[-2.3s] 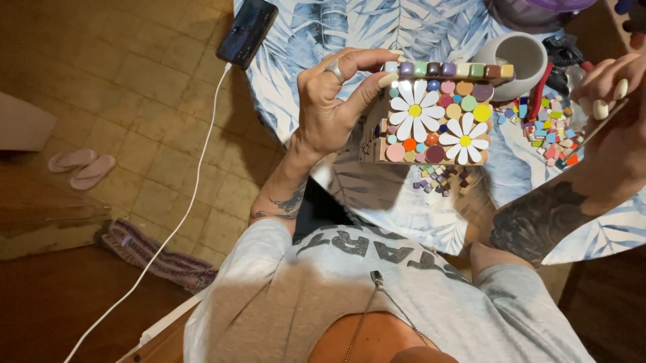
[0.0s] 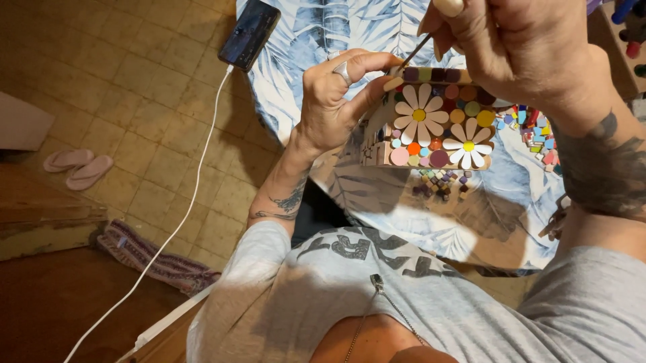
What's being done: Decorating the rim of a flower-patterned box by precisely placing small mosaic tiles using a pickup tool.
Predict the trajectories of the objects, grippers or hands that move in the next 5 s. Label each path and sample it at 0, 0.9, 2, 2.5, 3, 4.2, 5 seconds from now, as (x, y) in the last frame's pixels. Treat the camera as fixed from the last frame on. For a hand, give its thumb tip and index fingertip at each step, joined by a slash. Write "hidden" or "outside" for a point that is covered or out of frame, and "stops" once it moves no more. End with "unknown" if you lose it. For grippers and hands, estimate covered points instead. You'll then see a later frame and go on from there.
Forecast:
thin wooden stick: (422, 43) hidden (601, 92) (540, 209) (599, 199) (537, 113) (529, 109)
left hand: (392, 82)/(395, 59) (395, 79)/(400, 61) (332, 52)/(332, 85) (445, 212)/(450, 165) (397, 173)/(373, 162) (336, 77)/(416, 63) (332, 78)/(411, 68)

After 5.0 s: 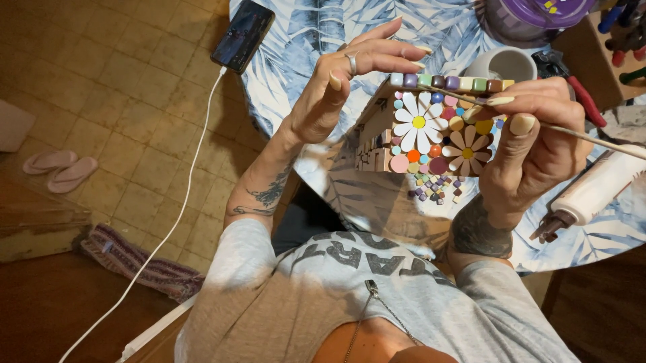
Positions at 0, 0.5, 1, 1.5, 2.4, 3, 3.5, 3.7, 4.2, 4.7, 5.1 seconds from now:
thin wooden stick: (533, 121) (529, 123) (523, 131) (522, 130) (523, 132) (519, 132) (531, 59) (526, 54) (498, 48) (491, 47) (486, 47)
left hand: (337, 87)/(413, 76) (336, 88)/(413, 71) (321, 95)/(381, 11) (302, 124)/(360, 12) (343, 98)/(398, 52) (338, 105)/(401, 58) (336, 102)/(415, 77) stops
right hand: (527, 117)/(503, 105) (530, 122)/(507, 106) (505, 122)/(483, 107) (505, 120)/(483, 108) (503, 125)/(478, 111) (501, 126)/(479, 111) (478, 71)/(461, 77) (475, 67)/(467, 64) (476, 60)/(470, 46) (464, 53)/(459, 47) (462, 49)/(459, 49)

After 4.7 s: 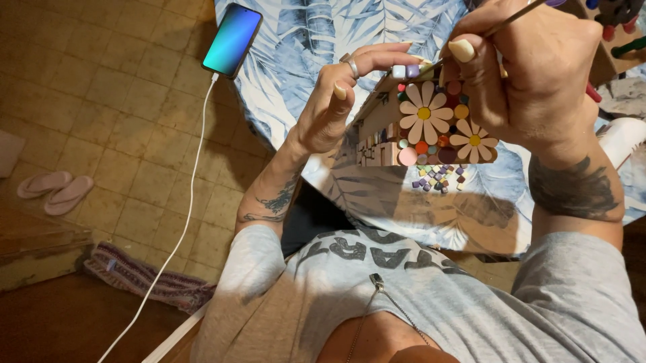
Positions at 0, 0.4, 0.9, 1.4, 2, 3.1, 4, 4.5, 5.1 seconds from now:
thin wooden stick: (490, 32) (485, 33) (497, 49) (501, 50) (479, 40) (504, 33) (512, 44) (498, 39) (492, 69)
left hand: (337, 93)/(413, 67) (339, 95)/(414, 68) (338, 93)/(413, 67) (341, 97)/(413, 68) (318, 103)/(399, 69) (318, 104)/(396, 64) (353, 84)/(431, 67) (352, 87)/(430, 69) (364, 84)/(437, 67)
right hand: (463, 41)/(456, 35) (461, 37)/(456, 37) (569, 14)/(553, 8) (555, 23)/(534, 28) (445, 49)/(438, 46) (480, 34)/(463, 54) (494, 42)/(474, 66) (491, 38)/(484, 42) (540, 40)/(517, 51)

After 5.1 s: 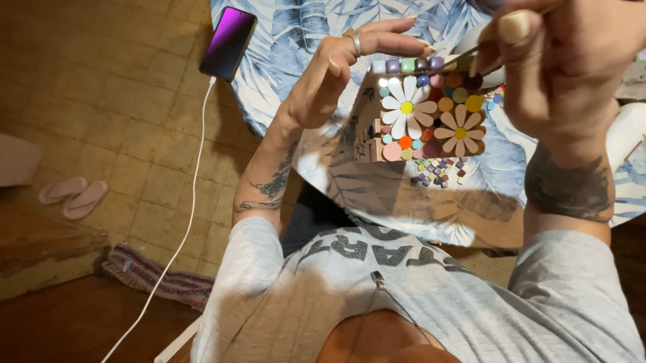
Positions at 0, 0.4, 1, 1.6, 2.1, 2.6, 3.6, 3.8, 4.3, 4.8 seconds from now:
daisy-patterned mosaic box: (426, 110) (426, 110) (426, 110) (426, 110) (426, 110) (426, 110) (426, 110) (426, 110) (436, 141) (440, 211)
thin wooden stick: (472, 52) (498, 29) (491, 25) (486, 28) (491, 28) (581, 59) (458, 100) (445, 104) stops
left hand: (334, 73)/(418, 53) (342, 74)/(426, 57) (340, 69)/(425, 58) (340, 66)/(423, 57) (344, 64)/(425, 59) (325, 53)/(343, 35) (322, 88)/(318, 61) (370, 165)/(339, 52) (404, 179)/(371, 94) (407, 246)/(387, 169)
right hand: (515, 18)/(497, 32) (482, 34)/(474, 34) (490, 22)/(478, 29) (484, 24)/(482, 29) (491, 23)/(479, 35) (639, 17)/(589, 45) (471, 102)/(485, 109) (474, 134)/(496, 52) (437, 179)/(471, 100) (444, 227)/(469, 177)

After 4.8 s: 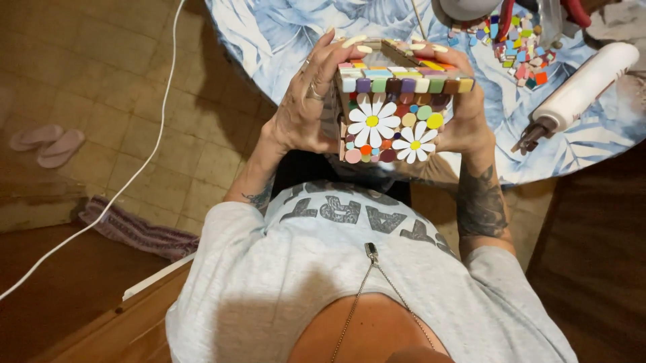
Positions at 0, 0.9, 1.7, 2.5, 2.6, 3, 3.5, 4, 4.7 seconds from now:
daisy-patterned mosaic box: (396, 107) (394, 99) (389, 95) (403, 11) (404, 3) (396, 54) (393, 63) (392, 67) (392, 69)
left hand: (364, 150)/(340, 48) (365, 139)/(348, 45) (356, 142)/(337, 43) (369, 74)/outside (370, 68)/outside (363, 97)/outside (366, 110)/outside stops
right hand: (401, 130)/(424, 65) (434, 104)/(452, 59) (496, 99)/(512, 56) (469, 0)/outside outside (449, 23)/outside (430, 20)/outside (424, 23)/outside (425, 23)/(442, 1)

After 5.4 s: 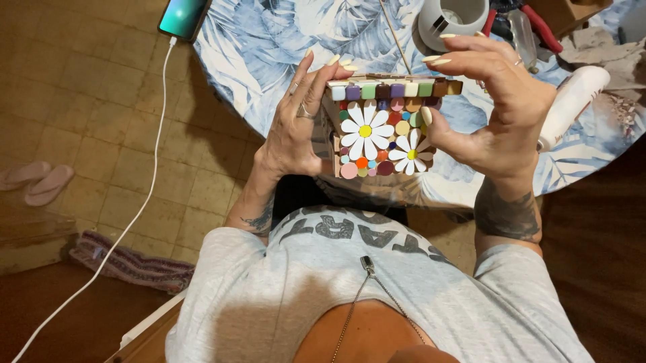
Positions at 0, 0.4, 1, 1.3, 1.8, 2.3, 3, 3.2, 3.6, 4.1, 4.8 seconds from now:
left hand: (359, 158)/(328, 67) (362, 170)/(334, 73) (361, 165)/(332, 75) (361, 179)/(332, 76) (361, 175)/(332, 73) (359, 173)/(333, 74) (351, 160)/(329, 77) stops
right hand: (422, 102)/(441, 64) (412, 105)/(417, 83) (416, 107)/(411, 94) (415, 108)/(411, 95) (415, 107)/(411, 93) (420, 113)/(433, 77) (414, 120)/(438, 97) (416, 112)/(432, 99) (408, 115)/(425, 100) (408, 114)/(424, 99) (424, 114)/(437, 97)

